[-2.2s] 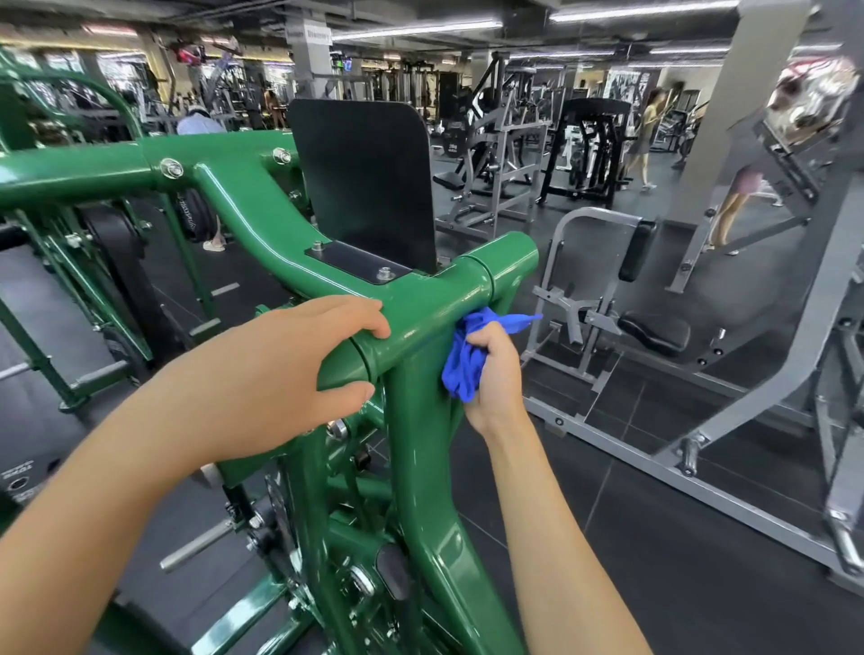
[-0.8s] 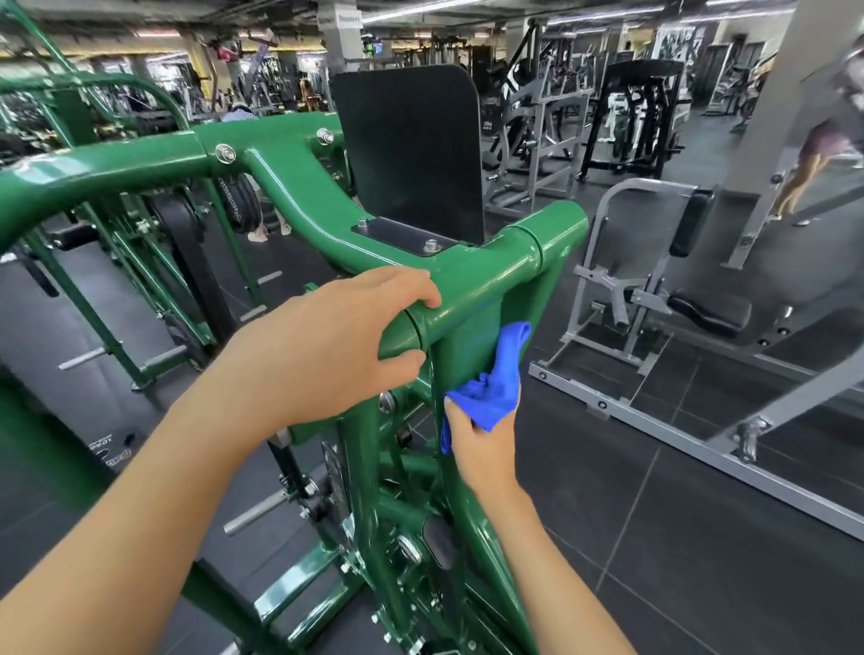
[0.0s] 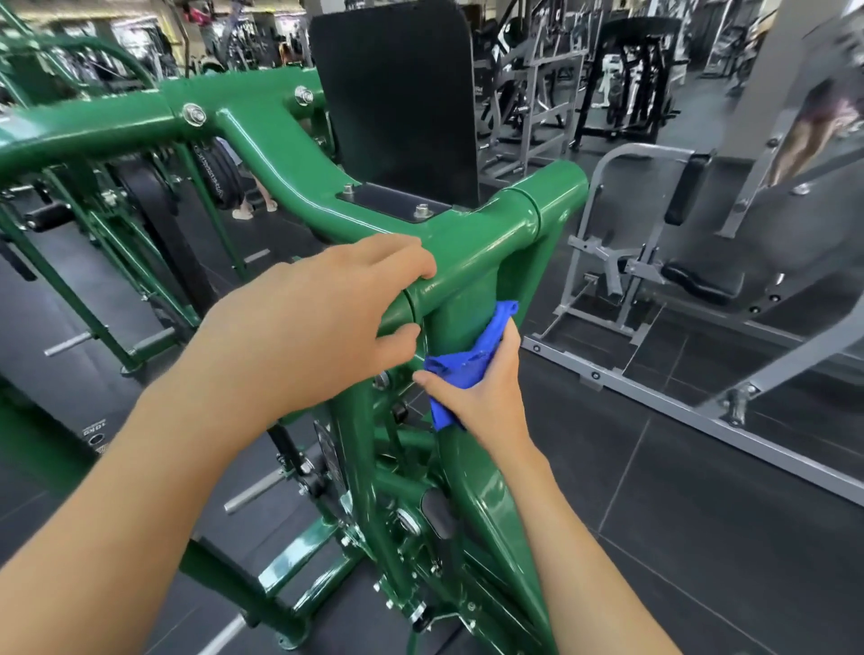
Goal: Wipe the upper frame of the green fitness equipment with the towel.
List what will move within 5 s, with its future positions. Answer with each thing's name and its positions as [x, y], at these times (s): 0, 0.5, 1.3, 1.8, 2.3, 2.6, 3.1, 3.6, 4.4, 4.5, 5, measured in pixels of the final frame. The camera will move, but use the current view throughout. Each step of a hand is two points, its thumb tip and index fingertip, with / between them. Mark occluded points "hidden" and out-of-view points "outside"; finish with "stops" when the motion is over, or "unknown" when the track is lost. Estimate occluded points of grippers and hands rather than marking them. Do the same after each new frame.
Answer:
blue towel: [468, 365] [489, 414] [504, 525] [546, 589] [558, 601] [560, 606] [559, 607] [621, 575] [619, 639] [638, 646] outside
left hand: [415, 324]/[428, 271] [466, 465]/[480, 443] [464, 550]/[474, 496] [489, 572]/[503, 506] [501, 539]/[534, 500] [481, 527]/[525, 490] [480, 531]/[528, 491] [482, 537]/[527, 491] [482, 541]/[528, 492] stops
right hand: [414, 379]/[491, 313] [447, 451]/[466, 417] [471, 549]/[524, 494] [523, 626]/[565, 557] [567, 646]/[578, 585] outside/[581, 584] [567, 650]/[580, 589] [635, 617]/[633, 580] outside/[611, 641] outside outside

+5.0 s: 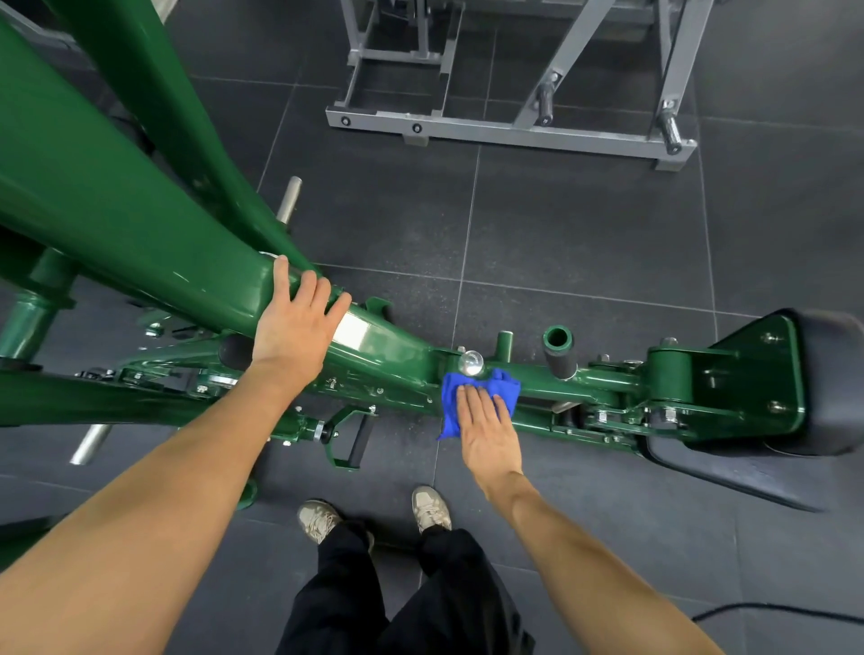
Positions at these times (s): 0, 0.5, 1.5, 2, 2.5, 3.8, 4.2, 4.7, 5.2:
blue towel: [477, 396] [437, 381] [555, 395] [548, 394] [613, 362] [668, 379] [652, 398] [642, 419] [605, 408]
left hand: [317, 360]/[340, 284] [318, 357]/[340, 284] [326, 364]/[343, 284] [372, 369]/[358, 305] [514, 439]/[510, 422] [615, 447]/[626, 429] [634, 470]/[635, 454] [637, 495]/[627, 479] [573, 481]/[562, 462]
right hand: [471, 447]/[465, 412] [445, 394]/[445, 355] [563, 429]/[568, 383] [557, 417]/[562, 369] [609, 410]/[594, 371] [654, 442]/[641, 398] [650, 466]/[632, 413] [649, 477]/[631, 427] [609, 444]/[586, 406]

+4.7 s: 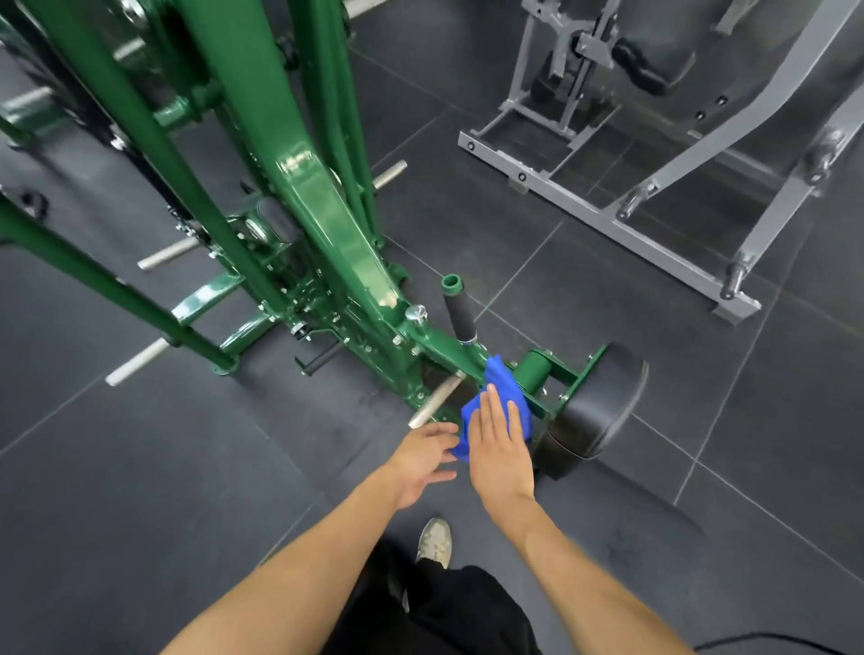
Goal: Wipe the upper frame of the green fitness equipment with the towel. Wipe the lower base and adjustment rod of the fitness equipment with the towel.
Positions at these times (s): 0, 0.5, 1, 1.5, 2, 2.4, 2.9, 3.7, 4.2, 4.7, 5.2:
blue towel: [497, 398] [482, 386] [481, 378] [478, 375] [479, 398] [494, 419] [513, 424] [498, 430] [500, 429] [501, 443] [497, 457]
left hand: [456, 441]/[460, 433] [421, 409]/[426, 399] [429, 384]/[439, 370] [434, 382]/[449, 384] [446, 395]/[456, 390] [457, 426]/[465, 421] [469, 439]/[476, 431] [472, 437]/[480, 424] [474, 446]/[484, 436] [475, 454]/[486, 443] [473, 458]/[484, 450]
right hand: [477, 442]/[485, 399] [471, 414]/[470, 377] [448, 388]/[463, 364] [456, 384]/[459, 373] [460, 409]/[468, 391] [484, 433]/[494, 418] [498, 427]/[520, 431] [486, 440]/[499, 427] [494, 441]/[505, 421] [486, 452]/[506, 441] [485, 471]/[496, 455]

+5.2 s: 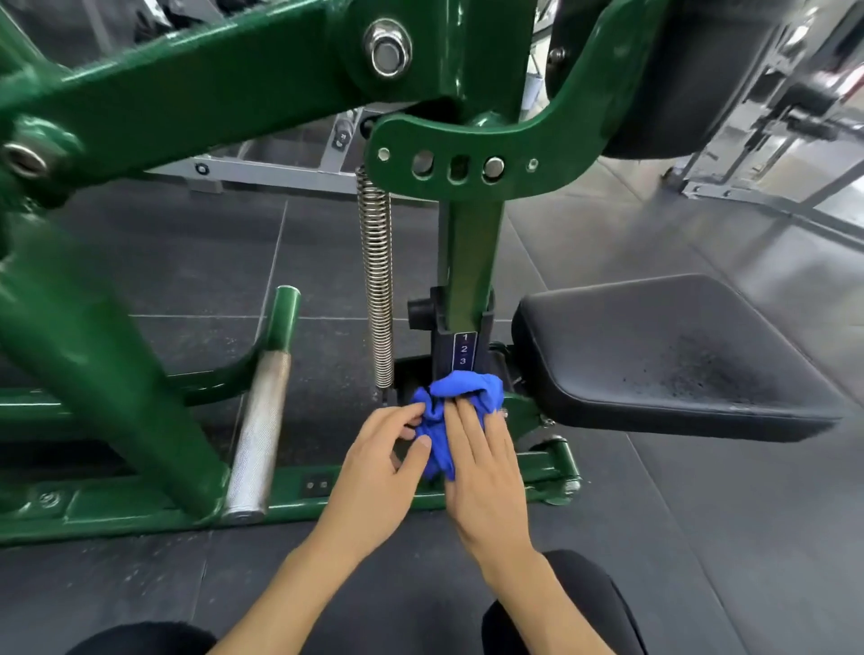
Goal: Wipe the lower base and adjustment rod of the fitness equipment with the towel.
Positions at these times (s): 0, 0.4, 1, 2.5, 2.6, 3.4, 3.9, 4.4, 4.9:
blue towel: [452, 408] [556, 290] [519, 192] [519, 77] [523, 79] [489, 248] [508, 276] [472, 401] [407, 439]
left hand: [422, 441]/[427, 407] [414, 417]/[416, 372] [413, 414]/[409, 362] [454, 210]/[444, 120] [446, 223]/[445, 124] [418, 396]/[439, 347] [414, 430]/[426, 386] [411, 443]/[424, 426] [392, 443]/[405, 432]
right hand: [454, 451]/[449, 403] [564, 295]/[570, 257] [494, 226]/[486, 177] [474, 212]/[460, 182] [468, 226]/[475, 163] [488, 241]/[471, 242] [508, 288]/[497, 299] [467, 463]/[465, 406] [415, 488]/[401, 449]

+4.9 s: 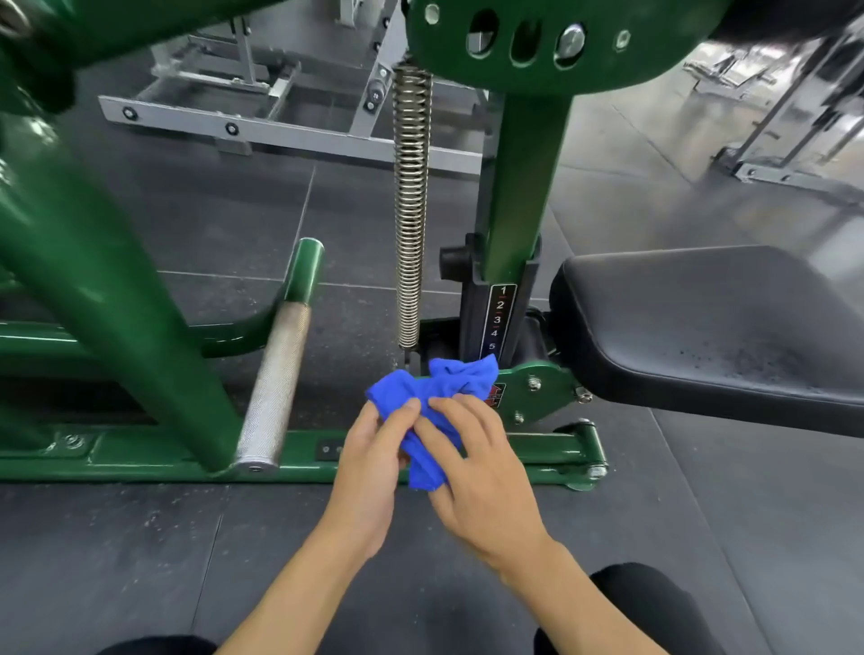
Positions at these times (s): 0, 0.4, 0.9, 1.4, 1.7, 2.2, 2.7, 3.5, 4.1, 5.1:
blue towel: [429, 402] [471, 429] [438, 443] [453, 418] [478, 406] [427, 395] [482, 394] [505, 431] [477, 436] [443, 413]
left hand: [413, 404]/[428, 395] [439, 422]/[446, 411] [390, 417]/[395, 425] [357, 386]/[365, 398] [416, 404]/[409, 409] [373, 389]/[376, 388] [462, 439]/[461, 440] [456, 440]/[461, 424] [457, 437]/[455, 427] [420, 431]/[418, 407]
right hand: [435, 455]/[423, 413] [512, 405]/[488, 404] [511, 434]/[506, 413] [563, 401]/[543, 402] [527, 407]/[558, 372] [433, 439]/[422, 403] [491, 415]/[510, 374] [518, 439]/[532, 424] [486, 439]/[496, 434] [446, 424]/[452, 418]

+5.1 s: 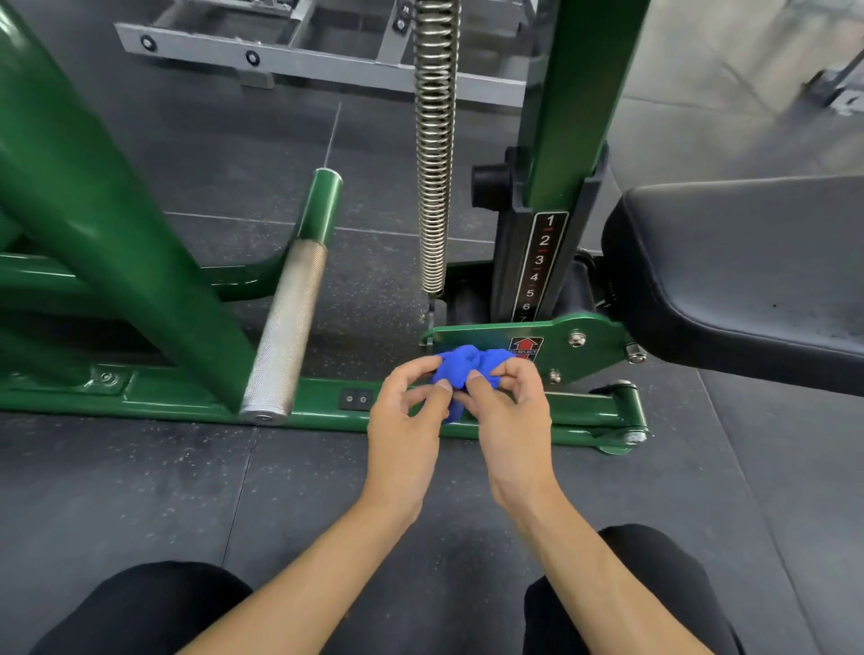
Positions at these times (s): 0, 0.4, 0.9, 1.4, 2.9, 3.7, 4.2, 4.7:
blue towel: [471, 369] [422, 361] [377, 339] [97, 218] outside [192, 320] [274, 364] [280, 401]
left hand: [445, 386]/[443, 361] [413, 382]/[411, 357] [356, 381]/[353, 341] [74, 297]/[51, 233] outside [125, 339]/[117, 316] [238, 404]/[225, 401] [272, 462]/[270, 426]
right hand: [473, 380]/[480, 374] [427, 379]/[434, 366] [381, 375]/[394, 351] [120, 259]/[104, 199] outside [174, 347]/[194, 293] [283, 393]/[290, 372] [290, 420]/[287, 407]

